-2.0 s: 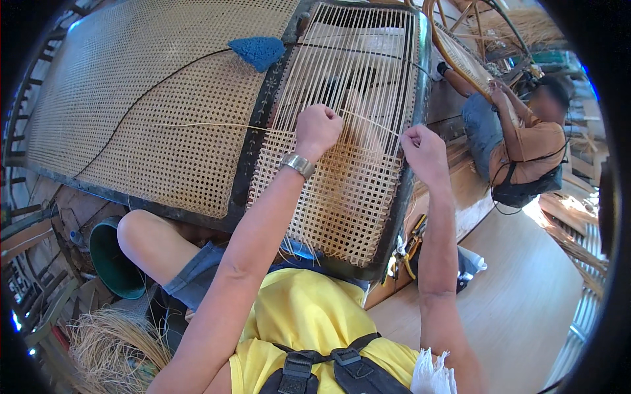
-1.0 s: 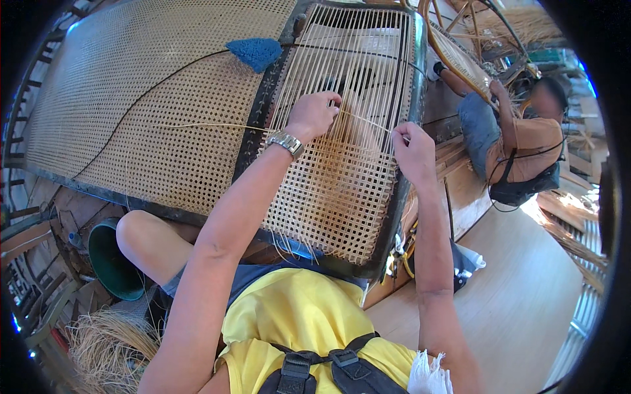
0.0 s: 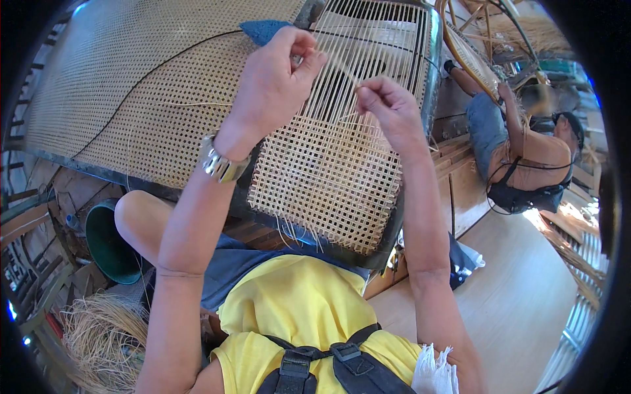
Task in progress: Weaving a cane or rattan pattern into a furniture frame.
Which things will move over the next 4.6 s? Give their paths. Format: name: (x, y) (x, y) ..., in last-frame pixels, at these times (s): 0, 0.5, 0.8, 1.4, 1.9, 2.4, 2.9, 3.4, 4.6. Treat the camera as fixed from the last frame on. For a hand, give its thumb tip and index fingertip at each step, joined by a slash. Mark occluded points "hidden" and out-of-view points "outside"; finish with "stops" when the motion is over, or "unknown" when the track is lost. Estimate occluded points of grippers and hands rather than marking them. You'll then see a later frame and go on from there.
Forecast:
long thin cane strand: (342, 69) (355, 103) (356, 106) (351, 107) (346, 105) (342, 103) (340, 101) (336, 99) (331, 98)
left hand: (323, 63)/(314, 58) (344, 107)/(339, 107) (339, 107)/(338, 116) (334, 106)/(333, 115) (328, 105)/(328, 111) (324, 100)/(323, 107) (320, 100)/(320, 107) (315, 98)/(315, 105) (307, 95)/(305, 103)
right hand: (363, 89)/(355, 88) (370, 105)/(374, 108) (372, 109)/(377, 113) (365, 111)/(370, 113) (360, 110)/(366, 113) (357, 109)/(362, 112) (357, 109)/(364, 112) (355, 105)/(362, 108) (358, 107)/(360, 107)

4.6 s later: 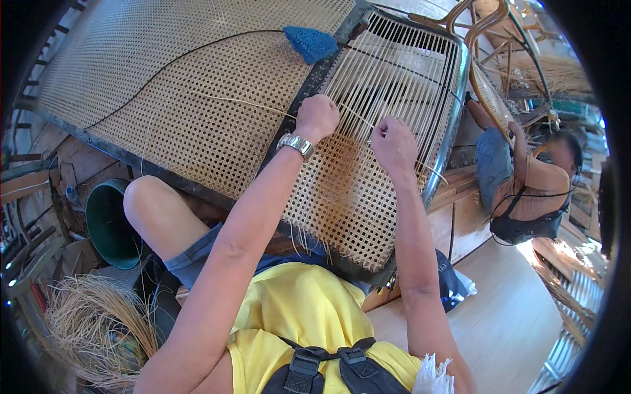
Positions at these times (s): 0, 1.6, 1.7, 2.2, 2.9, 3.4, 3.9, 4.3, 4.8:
long thin cane strand: (357, 115) (353, 119) (399, 108) (345, 117) (341, 111) (332, 108) (332, 108) (333, 109) (325, 108)
left hand: (333, 109)/(330, 116) (304, 45)/(308, 52) (324, 92)/(324, 98) (328, 110)/(326, 114) (320, 111)/(320, 114) (312, 107)/(310, 108) (311, 107)/(310, 105) (315, 106)/(319, 100) (309, 96)/(307, 95)
right hand: (382, 128)/(384, 129) (389, 92)/(380, 90) (411, 129)/(410, 125) (366, 119)/(367, 122) (362, 118)/(363, 121) (352, 114)/(352, 119) (352, 120)/(353, 120) (351, 123)/(350, 120) (346, 123)/(347, 118)

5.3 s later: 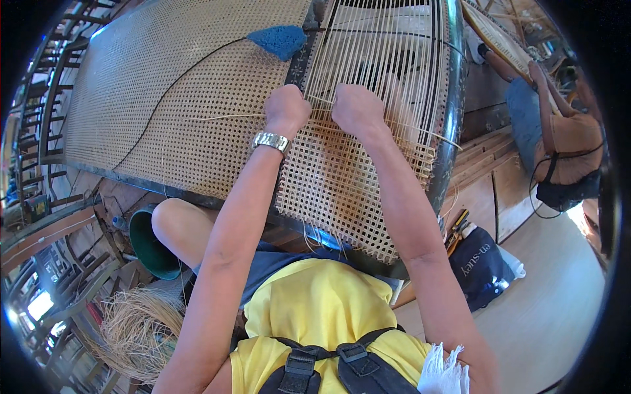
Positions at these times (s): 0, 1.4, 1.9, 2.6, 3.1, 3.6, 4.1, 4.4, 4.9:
long thin cane strand: (319, 98) (302, 95) (307, 106) (400, 119) (405, 125) (342, 114) (380, 111) (399, 117) (481, 169)
left hand: (303, 101)/(300, 103) (228, 92)/(230, 92) (98, 139)/(98, 135) (281, 109)/(277, 103) (263, 112)/(252, 118) (135, 126)/(127, 131) (222, 119)/(214, 104) (268, 106)/(259, 91) (462, 157)/(466, 149)
right hand: (344, 110)/(343, 106) (315, 106)/(333, 104) (410, 99)/(427, 89) (549, 208)/(544, 217) (541, 222)/(544, 230) (473, 160)/(476, 164) (531, 208)/(531, 210) (522, 205)/(525, 206) (541, 236)/(544, 235)

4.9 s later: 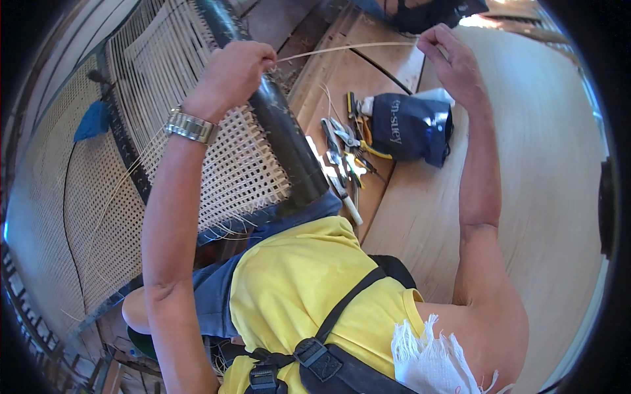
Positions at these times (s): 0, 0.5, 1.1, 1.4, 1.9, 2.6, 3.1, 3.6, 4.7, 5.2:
long thin cane strand: (320, 51) (298, 81) (311, 55) (303, 53) (211, 83) (175, 123) (175, 121) (177, 121) (228, 54) (222, 64)
green and yellow handled cutters: (348, 141) (348, 141) (326, 134) (294, 106) (355, 147) (346, 141) stops
left hand: (268, 58)/(268, 50) (294, 74)/(292, 71) (387, 57)/(383, 56) (389, 55)/(384, 55) (80, 109)/(77, 97) (127, 172)/(121, 170) (136, 163)/(130, 166) (100, 208)/(100, 217) (223, 75)/(229, 71) (219, 75)/(222, 73)
right hand: (426, 44)/(428, 41) (350, 176)/(369, 142) (335, 160)/(341, 120) (306, 128)/(313, 81) (355, 172)/(370, 150) (240, 62)/(257, 56) (247, 61)/(255, 58) (253, 65)/(275, 66) (243, 51)/(240, 44) (236, 63)/(234, 56)

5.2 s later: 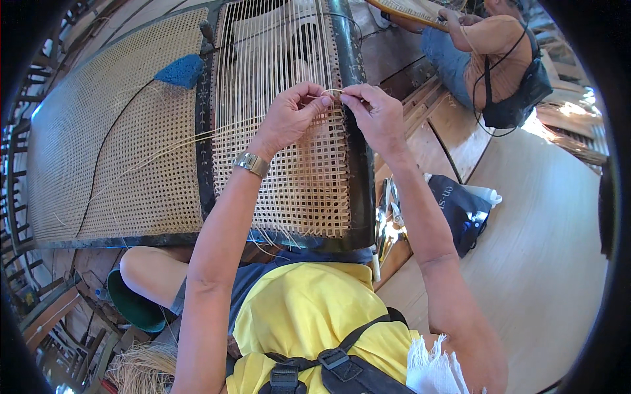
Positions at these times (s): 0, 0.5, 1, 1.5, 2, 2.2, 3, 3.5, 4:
long thin cane strand: (333, 91) (339, 95) (362, 93) (388, 100) (350, 80) (344, 88) (344, 96) (344, 112) (330, 105)
left hand: (329, 100)/(330, 98) (331, 99)/(333, 95) (341, 106)/(343, 99) (366, 105)/(364, 103) (341, 88)/(335, 93) (344, 83)/(338, 88) (341, 92)/(327, 94) (342, 97)/(329, 98) (349, 106)/(338, 97)
right hand: (347, 98)/(348, 91) (348, 106)/(350, 100) (388, 93)/(383, 95) (418, 107)/(414, 108) (357, 98)/(357, 90) (349, 97)/(349, 90) (351, 113)/(351, 96) (377, 101)/(367, 100) (351, 123)/(334, 125)

